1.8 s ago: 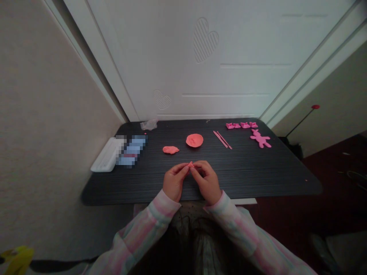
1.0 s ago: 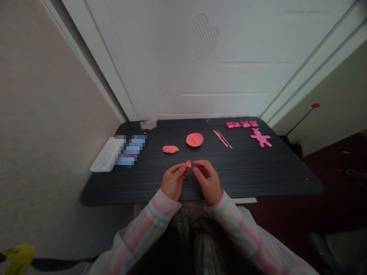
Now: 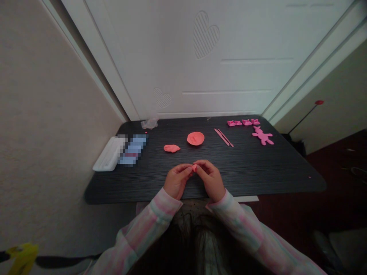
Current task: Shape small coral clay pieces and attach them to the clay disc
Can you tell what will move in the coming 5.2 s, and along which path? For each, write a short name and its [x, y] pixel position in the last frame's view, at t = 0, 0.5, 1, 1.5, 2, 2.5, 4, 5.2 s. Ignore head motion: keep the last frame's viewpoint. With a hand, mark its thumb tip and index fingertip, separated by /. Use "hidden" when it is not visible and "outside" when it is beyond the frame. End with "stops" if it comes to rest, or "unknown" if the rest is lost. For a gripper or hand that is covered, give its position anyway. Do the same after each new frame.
small cupped coral clay piece: [194, 167] [194, 167] [194, 167] [189, 164] [189, 165] [186, 167] [191, 137] [194, 145]
left hand: [193, 169]/[193, 167] [194, 169]/[193, 167] [193, 168]/[194, 166] [186, 165]/[187, 163] [188, 165]/[188, 166] [186, 162]/[187, 170] [187, 132]/[189, 145] [191, 140]/[194, 151]
right hand: [195, 167]/[194, 165] [195, 167]/[193, 165] [195, 167]/[193, 165] [196, 167]/[194, 164] [193, 168]/[191, 165] [193, 169]/[189, 165] [198, 139]/[194, 133] [196, 147]/[194, 145]

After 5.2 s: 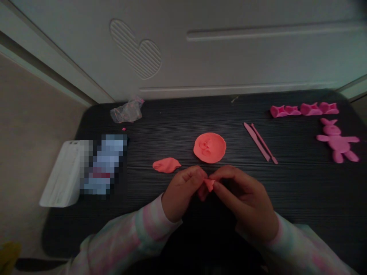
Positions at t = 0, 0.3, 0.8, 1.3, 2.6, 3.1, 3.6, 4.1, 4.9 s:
small cupped coral clay piece: [209, 184] [212, 181] [207, 177] [212, 170] [206, 139] stops
oblong coral clay lump: [166, 165] [166, 165] [166, 165] [166, 165] [166, 165] [166, 165] [166, 165] [170, 165] [188, 183]
left hand: [203, 172]/[207, 188] [211, 179]/[214, 179] [205, 170]/[206, 181] [201, 164]/[207, 173] [206, 171]/[212, 178] [206, 171]/[212, 178] [206, 172]/[212, 179] [180, 172]/[182, 154] [210, 195]/[202, 192]
right hand: [213, 186]/[210, 184] [214, 182]/[210, 177] [212, 191]/[212, 170] [220, 178]/[216, 175] [212, 144]/[209, 142] [213, 147]/[210, 145] [218, 144]/[212, 139] [233, 131]/[227, 127] [198, 199]/[197, 191]

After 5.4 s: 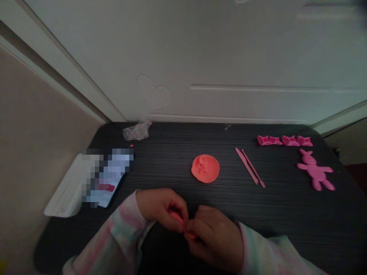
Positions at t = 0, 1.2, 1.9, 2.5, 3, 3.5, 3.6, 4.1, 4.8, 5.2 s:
oblong coral clay lump: [180, 222] [186, 211] [182, 202] [163, 171] [169, 171] [174, 171] [173, 171] hidden hidden hidden
tiny coral clay piece: hidden hidden [201, 208] hidden hidden [191, 197] [189, 200] [196, 215] [193, 214] [203, 211]
left hand: [184, 234]/[184, 229] [197, 221]/[193, 215] [193, 207]/[189, 207] [167, 166]/[168, 164] [170, 171]/[179, 162] [175, 177]/[180, 165] [175, 178]/[180, 165] [179, 180]/[176, 165] [176, 173]/[169, 156] [172, 170]/[169, 158]
right hand: [191, 232]/[189, 236] [194, 217]/[193, 221] [196, 213]/[190, 199] [193, 220]/[186, 224] [202, 194]/[200, 212] [197, 211]/[189, 196] [198, 212]/[188, 202] [201, 216]/[193, 214] [195, 221]/[198, 211] [202, 218]/[198, 212]

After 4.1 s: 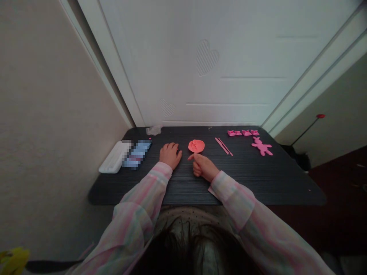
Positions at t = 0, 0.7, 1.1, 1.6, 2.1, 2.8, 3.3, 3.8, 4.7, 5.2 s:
tiny coral clay piece: [190, 157] [189, 160] [194, 155] [194, 155] [195, 155] [197, 155] [203, 144] [196, 147] stops
left hand: [181, 152]/[179, 146] [179, 147]/[175, 139] [177, 146]/[175, 141] [175, 145]/[174, 142] [179, 152]/[179, 147] [193, 157]/[196, 154] [200, 160]/[199, 164] [198, 159]/[198, 162] stops
right hand: [192, 154]/[189, 160] [190, 163]/[192, 160] [193, 155]/[192, 159] [195, 154]/[193, 157] unknown

